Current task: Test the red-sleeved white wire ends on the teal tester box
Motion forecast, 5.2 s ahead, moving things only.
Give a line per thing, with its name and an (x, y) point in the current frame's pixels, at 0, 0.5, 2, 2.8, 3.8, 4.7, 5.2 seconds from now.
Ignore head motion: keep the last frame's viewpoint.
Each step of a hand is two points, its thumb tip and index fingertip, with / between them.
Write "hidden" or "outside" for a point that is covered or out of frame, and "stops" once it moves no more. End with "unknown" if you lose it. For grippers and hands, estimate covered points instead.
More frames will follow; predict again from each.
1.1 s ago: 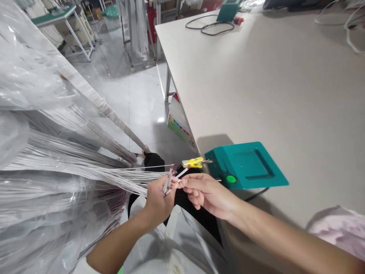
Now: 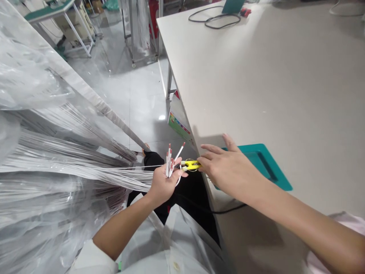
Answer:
bunch of white wires with red-sleeved ends: (169, 167) (168, 170) (165, 180) (158, 178) (162, 182) (158, 178) (159, 180)
yellow test clip: (191, 165) (191, 165) (181, 170) stops
left hand: (182, 171)/(184, 161) (180, 173)/(180, 164) (182, 186)/(179, 196) (171, 180)/(175, 184) (171, 181)/(169, 190) (169, 181)/(165, 190) (169, 183)/(171, 188)
right hand: (208, 161)/(204, 170) (195, 169)/(190, 150) (174, 173)/(172, 181) (176, 178)/(179, 185) (177, 183)/(173, 178) (182, 181)/(175, 181) (178, 181)/(173, 181)

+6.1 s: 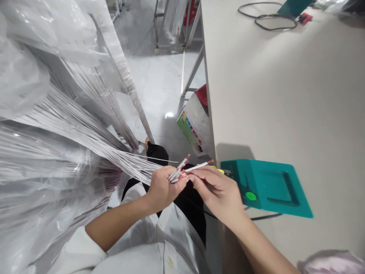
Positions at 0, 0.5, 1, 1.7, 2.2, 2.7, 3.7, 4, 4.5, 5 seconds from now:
bunch of white wires with red-sleeved ends: (175, 175) (170, 170) (168, 172) (169, 170) (175, 177) (174, 174) (177, 181) (179, 179) (184, 165) (187, 166)
yellow test clip: (218, 171) (218, 171) (218, 171) (218, 171) (218, 171) (218, 171) (218, 171) (218, 171) (215, 167) (213, 166)
left hand: (187, 178)/(183, 184) (186, 172)/(183, 175) (186, 172)/(184, 178) (191, 178)/(190, 182) (186, 178)/(185, 185) (186, 172)/(185, 180) (188, 183)/(185, 191) (188, 180)/(185, 186) (201, 171)/(198, 162) (205, 173)/(201, 163)
right hand: (192, 176)/(187, 176) (195, 172)/(189, 172) (198, 174)/(193, 176) (190, 176)/(187, 177) (192, 179)/(188, 175) (200, 179)/(196, 169) (201, 182)/(195, 181) (203, 185)/(196, 186) (223, 171)/(216, 169) (223, 167)/(221, 172)

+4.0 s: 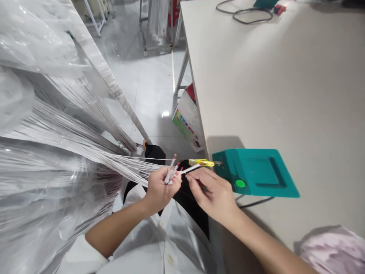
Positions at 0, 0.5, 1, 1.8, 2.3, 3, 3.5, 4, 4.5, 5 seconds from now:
bunch of white wires with red-sleeved ends: (171, 176) (175, 162) (179, 163) (170, 162) (169, 175) (180, 177) (171, 168) (168, 169) (169, 170) (166, 167)
left hand: (179, 176)/(177, 182) (191, 166)/(188, 157) (194, 167)/(191, 159) (184, 166)/(183, 156) (186, 181)/(186, 165) (191, 183)/(187, 188) (182, 170)/(184, 179) (181, 170)/(182, 172) (180, 175)/(182, 181) (181, 170)/(179, 174)
right hand: (192, 179)/(187, 181) (211, 164)/(205, 162) (211, 159)/(211, 165) (207, 168)/(202, 156) (188, 176)/(185, 181) (184, 178)/(180, 179) (187, 170)/(186, 176) (194, 170)/(190, 166) (190, 176)/(185, 180) (184, 167)/(180, 170)

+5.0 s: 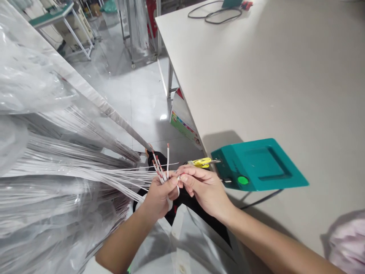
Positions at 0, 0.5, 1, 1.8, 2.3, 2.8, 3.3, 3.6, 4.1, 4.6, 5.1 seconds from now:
bunch of white wires with red-sleeved ends: (163, 177) (165, 183) (164, 181) (163, 182) (167, 183) (167, 174) (174, 169) (176, 170) (177, 170) (166, 172) (168, 183)
left hand: (178, 178)/(178, 183) (180, 180)/(182, 189) (178, 179)/(179, 185) (177, 180)/(178, 188) (184, 182)/(185, 191) (182, 176)/(180, 169) (191, 169)/(185, 157) (194, 172)/(187, 160) (193, 172)/(189, 161) (184, 173)/(180, 158) (188, 191)/(188, 172)
right hand: (180, 175)/(178, 178) (186, 177)/(181, 183) (187, 176)/(183, 182) (184, 179)/(179, 183) (189, 179)/(187, 190) (205, 177)/(200, 170) (214, 159)/(208, 158) (217, 158)/(212, 165) (207, 167)/(197, 149) (201, 178)/(193, 169) (189, 180)/(184, 185)

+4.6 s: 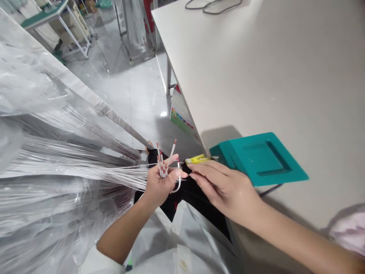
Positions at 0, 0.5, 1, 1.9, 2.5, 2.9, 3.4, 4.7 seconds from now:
bunch of white wires with red-sleeved ends: (163, 170) (165, 180) (171, 181) (164, 175) (168, 181) (164, 181) (159, 180) (163, 182)
left hand: (181, 170)/(177, 155) (184, 188)/(185, 169) (185, 183)/(187, 189) (172, 171)/(178, 172) (176, 178)/(180, 181) (173, 178)/(176, 185) (174, 183)/(175, 194) (180, 184)/(180, 190)
right hand: (197, 175)/(189, 166) (185, 177)/(181, 182) (178, 178)/(174, 181) (180, 180)/(175, 181) (182, 177)/(182, 181) (187, 173)/(182, 169) (179, 183)/(176, 182) (182, 181)/(179, 187)

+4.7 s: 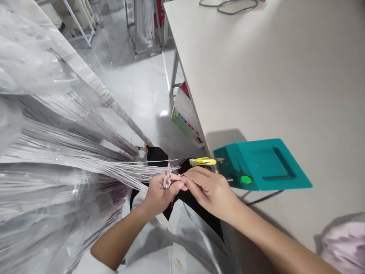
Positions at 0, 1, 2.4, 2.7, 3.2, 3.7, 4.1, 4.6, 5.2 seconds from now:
bunch of white wires with red-sleeved ends: (167, 180) (177, 165) (168, 179) (173, 185) (182, 179) (176, 177) (174, 178) (176, 182) (173, 182)
left hand: (185, 183)/(184, 189) (196, 165)/(190, 154) (188, 182)/(187, 163) (189, 190)/(192, 172) (192, 186)/(194, 173) (190, 183)/(192, 188) (184, 180)/(189, 192) (187, 183)/(189, 175) (185, 181)/(186, 183)
right hand: (187, 180)/(183, 186) (219, 156)/(214, 164) (187, 184)/(182, 183) (191, 187)/(186, 184) (184, 189)/(179, 185) (187, 179)/(188, 188) (187, 180)/(187, 186) (189, 179)/(186, 185) (191, 180)/(190, 176)

